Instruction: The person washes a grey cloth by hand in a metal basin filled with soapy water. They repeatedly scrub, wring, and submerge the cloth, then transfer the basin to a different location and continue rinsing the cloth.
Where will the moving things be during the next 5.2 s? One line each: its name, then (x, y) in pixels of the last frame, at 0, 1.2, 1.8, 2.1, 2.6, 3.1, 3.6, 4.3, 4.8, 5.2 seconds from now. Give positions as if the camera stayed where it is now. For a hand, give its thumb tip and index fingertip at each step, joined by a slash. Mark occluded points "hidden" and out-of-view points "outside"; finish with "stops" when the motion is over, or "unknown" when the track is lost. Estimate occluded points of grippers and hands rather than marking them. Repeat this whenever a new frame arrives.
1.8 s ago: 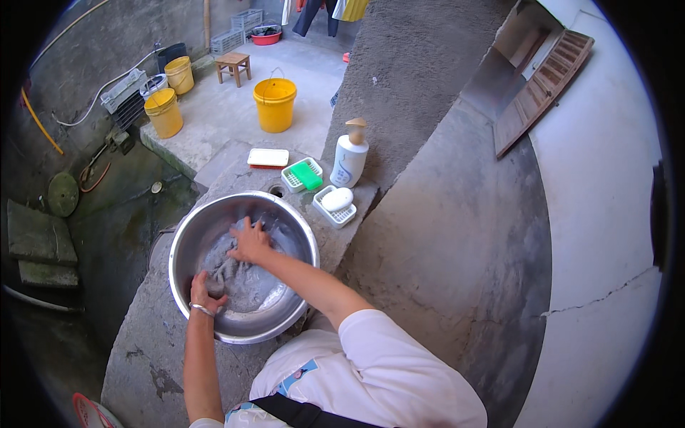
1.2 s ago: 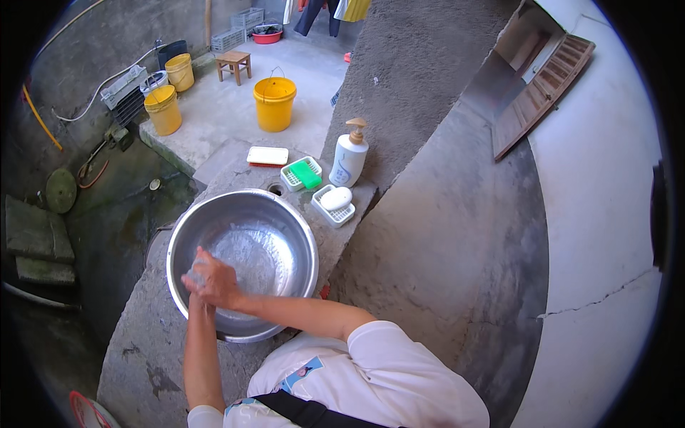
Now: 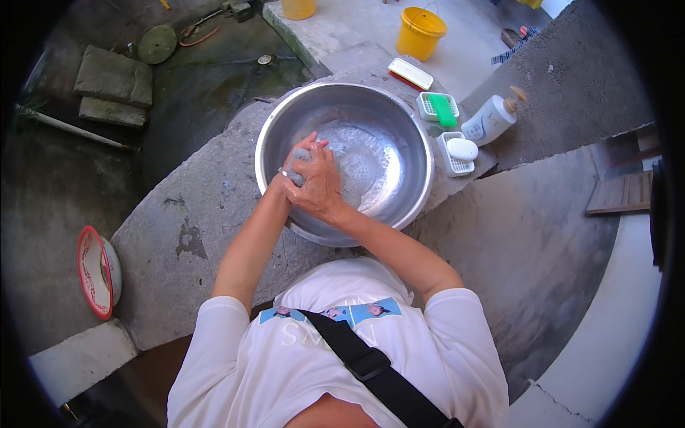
grey cloth: (301, 163) (308, 153) (320, 154) (330, 162) (322, 151) (342, 145) (325, 165) (290, 160) (318, 153) (290, 156)
left hand: (310, 135)/(327, 147) (297, 134)/(320, 145) (316, 139)/(326, 144) (329, 159)/(329, 155) (322, 149)/(324, 141) (296, 135)/(293, 135) (309, 164)/(299, 146) (290, 139)/(313, 143) (292, 138)/(307, 144) (295, 141)/(320, 144)
right hand: (287, 176)/(295, 166) (303, 160)/(309, 152) (311, 122)/(316, 130) (326, 130)/(336, 135) (327, 137)/(327, 144) (376, 113)/(386, 109) (342, 151)/(339, 142) (279, 168)/(288, 165) (331, 125)/(343, 121) (289, 159)/(293, 157)

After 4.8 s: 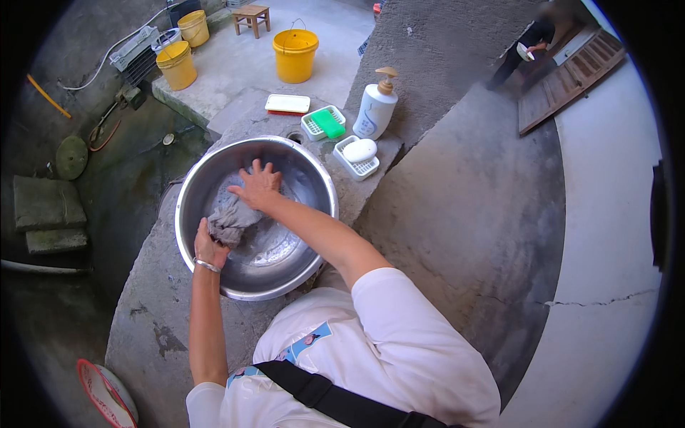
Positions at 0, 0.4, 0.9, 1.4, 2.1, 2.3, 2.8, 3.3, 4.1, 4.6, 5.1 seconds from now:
grey cloth: (234, 217) (210, 232) (228, 217) (241, 218) (212, 228) (222, 219) (237, 216) (216, 228) (235, 218) (232, 228) (216, 216)
left hand: (206, 215)/(222, 213) (210, 216)/(232, 209) (225, 204)/(237, 204) (208, 215)/(222, 219) (214, 206)/(230, 211) (220, 203)/(234, 208) (203, 213)/(217, 225) (206, 210)/(228, 209) (204, 220)/(221, 220) (209, 213)/(228, 214) (216, 207)/(234, 207)
right hand: (234, 187)/(244, 178) (209, 236)/(212, 233) (214, 197)/(221, 198) (246, 207)/(246, 187) (203, 243)/(208, 237) (206, 209)/(213, 210) (242, 201)/(245, 187) (213, 247)/(217, 235) (240, 195)/(249, 180) (232, 224)/(234, 209) (203, 225)/(213, 220)

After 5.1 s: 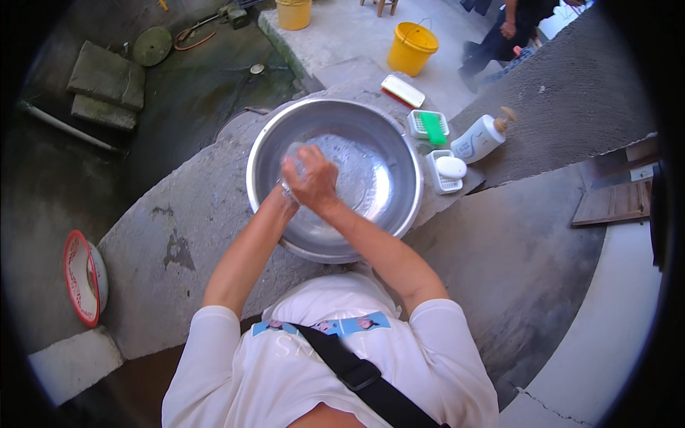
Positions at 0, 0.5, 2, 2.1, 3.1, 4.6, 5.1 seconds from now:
grey cloth: (298, 158) (313, 163) (315, 169) (317, 170) (323, 161) (292, 166) (313, 165)
left hand: (298, 150)/(316, 159) (280, 157)/(292, 167) (294, 145)/(295, 150) (299, 153)/(298, 155) (285, 155)/(285, 150) (303, 152)/(315, 159) (287, 158)/(296, 161)
right hand: (286, 160)/(298, 161) (324, 154)/(336, 139) (331, 169)/(352, 161) (330, 168)/(350, 158) (356, 130)/(369, 122) (285, 164)/(295, 163) (331, 157)/(342, 141)

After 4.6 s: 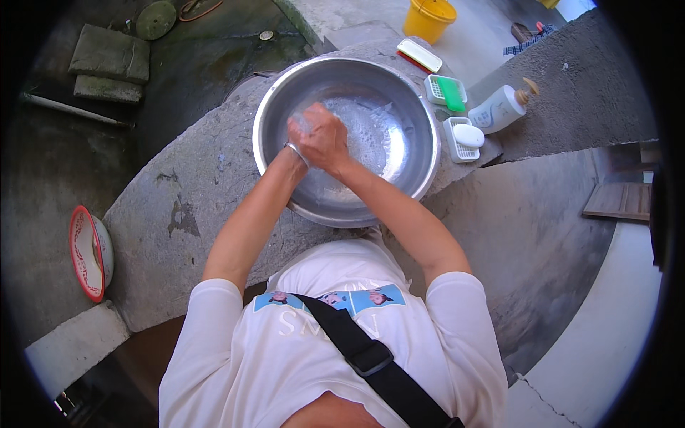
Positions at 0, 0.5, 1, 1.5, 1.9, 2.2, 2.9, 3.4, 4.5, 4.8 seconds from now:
grey cloth: (302, 125) (324, 126) (309, 128) (303, 117) (320, 128) (320, 129) (296, 117) (320, 123) (312, 127) (318, 127)
left hand: (314, 112)/(326, 120) (297, 118)/(306, 122) (303, 114)/(324, 126) (313, 111)/(328, 116) (288, 114)/(297, 131) (296, 113)/(303, 130) (309, 108)/(324, 111) (292, 117)/(310, 127) (310, 106)/(325, 112) (285, 114)/(291, 133)
right hand: (293, 123)/(304, 122) (343, 119)/(355, 103) (303, 137)/(310, 127) (298, 109)/(304, 109) (338, 109)/(351, 97) (332, 120)/(344, 105) (291, 112)/(299, 112) (337, 121)/(340, 113) (318, 93)/(321, 102) (328, 111)/(338, 105)

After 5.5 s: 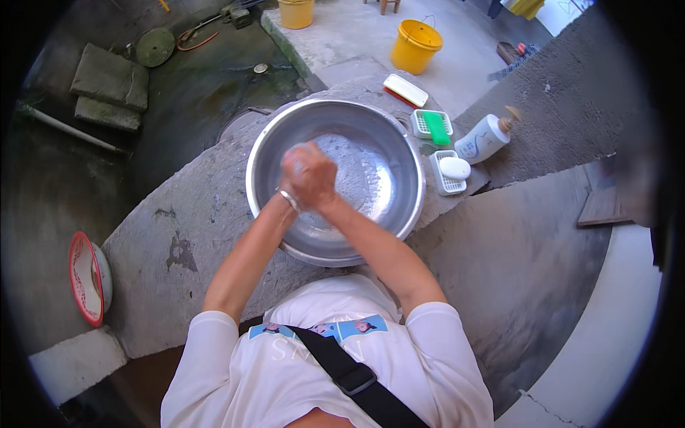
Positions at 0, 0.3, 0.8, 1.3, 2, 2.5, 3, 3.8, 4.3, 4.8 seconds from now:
grey cloth: (299, 164) (318, 165) (290, 178) (314, 174) (296, 177) (314, 177) (317, 166) (331, 164) (314, 177) (302, 180)
left hand: (305, 163)/(313, 170) (294, 158)/(306, 161) (285, 152)/(308, 161) (316, 154)/(327, 158) (285, 152)/(312, 163) (315, 157)/(323, 163) (322, 171)/(322, 161) (293, 162)/(285, 159) (297, 168)/(301, 166) (289, 154)/(318, 163)
right hand: (289, 158)/(295, 161) (326, 140)/(334, 136) (280, 193)/(288, 185) (300, 138)/(305, 145) (286, 192)/(293, 184) (302, 140)/(308, 145) (322, 137)/(329, 127) (368, 125)/(371, 107) (332, 168)/(332, 151) (294, 193)/(301, 180)

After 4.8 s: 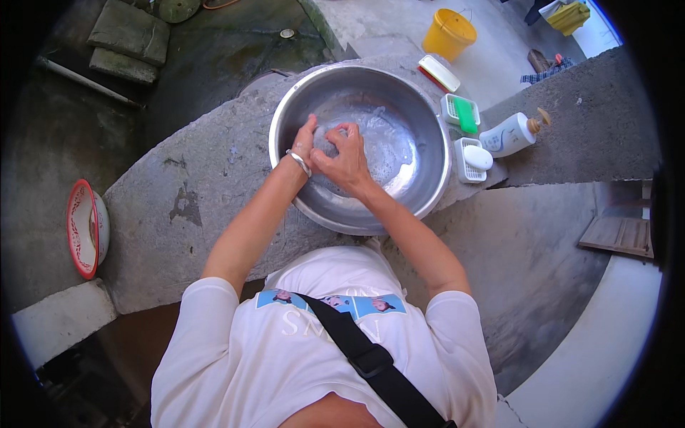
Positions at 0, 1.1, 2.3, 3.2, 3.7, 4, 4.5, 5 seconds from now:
grey cloth: (325, 142) (326, 136) (318, 141) (330, 140) (325, 133) (342, 132) (322, 131) (343, 145)
left hand: (314, 115)/(342, 128) (314, 118)/(337, 130) (318, 116)/(338, 129) (312, 117)/(324, 135) (331, 118)/(347, 124) (335, 116)/(346, 123) (318, 113)/(334, 128) (344, 121)/(352, 125)
right hand: (316, 153)/(325, 141) (314, 146)/(324, 137) (303, 154)/(314, 148) (336, 130)/(344, 123) (320, 116)/(324, 123) (354, 100)/(357, 106) (310, 140)/(318, 135) (343, 98)/(346, 106)

